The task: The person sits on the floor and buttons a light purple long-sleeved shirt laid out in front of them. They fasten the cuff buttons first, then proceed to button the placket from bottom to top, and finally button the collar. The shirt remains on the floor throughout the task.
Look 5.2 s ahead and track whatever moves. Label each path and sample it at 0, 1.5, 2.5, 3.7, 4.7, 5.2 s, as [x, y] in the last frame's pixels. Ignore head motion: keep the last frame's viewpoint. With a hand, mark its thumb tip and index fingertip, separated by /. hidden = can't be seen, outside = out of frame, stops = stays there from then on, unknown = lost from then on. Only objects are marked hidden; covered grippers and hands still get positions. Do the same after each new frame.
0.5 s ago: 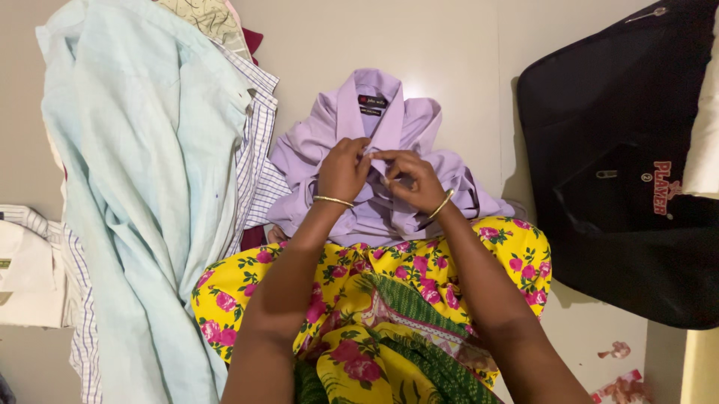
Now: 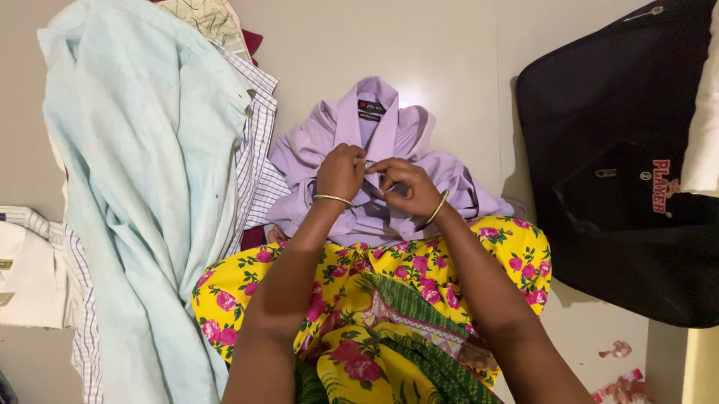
left hand: [362, 162]/[361, 157] [373, 158]/[372, 155] [379, 157]/[380, 152] [384, 172]/[385, 163] [378, 164]/[383, 146] [379, 165]/[378, 154]
right hand: [384, 194]/[388, 190] [380, 167]/[387, 164] [388, 160]/[396, 157] stops

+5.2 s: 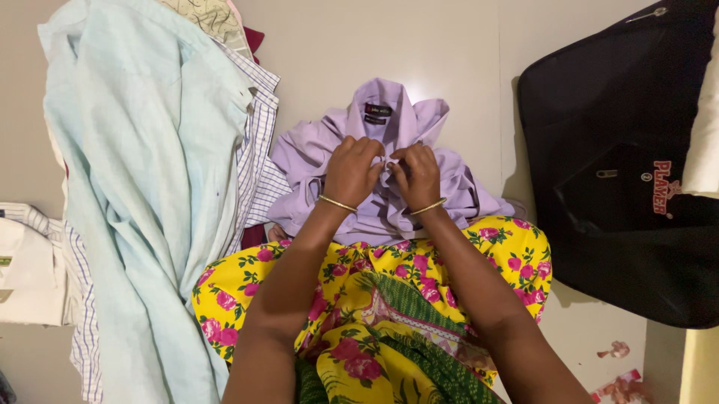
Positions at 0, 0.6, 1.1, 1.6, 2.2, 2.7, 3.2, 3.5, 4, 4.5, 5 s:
light purple shirt: [382, 174] [381, 175] [381, 176] [382, 179] [384, 174] [394, 172] [409, 156] [413, 185] [381, 152] [383, 142] [383, 143]
left hand: [381, 166]/[380, 154] [384, 167]/[381, 156] [387, 167]/[384, 155] [391, 171]/[388, 162] [387, 193]/[390, 170] [294, 148]/[300, 143] [200, 86]/[226, 82] [189, 149]/[206, 140] [303, 187]/[311, 171] [342, 193]/[347, 167] [347, 180]/[353, 168]
right hand: [393, 164]/[396, 157] [391, 164]/[392, 154] [396, 162]/[394, 155] [397, 170]/[398, 162] [404, 175]/[398, 167] [506, 154]/[493, 156] [687, 101]/[657, 78] [648, 147]/[670, 146] [466, 178]/[466, 171] [427, 187]/[423, 169] [420, 193]/[425, 176]

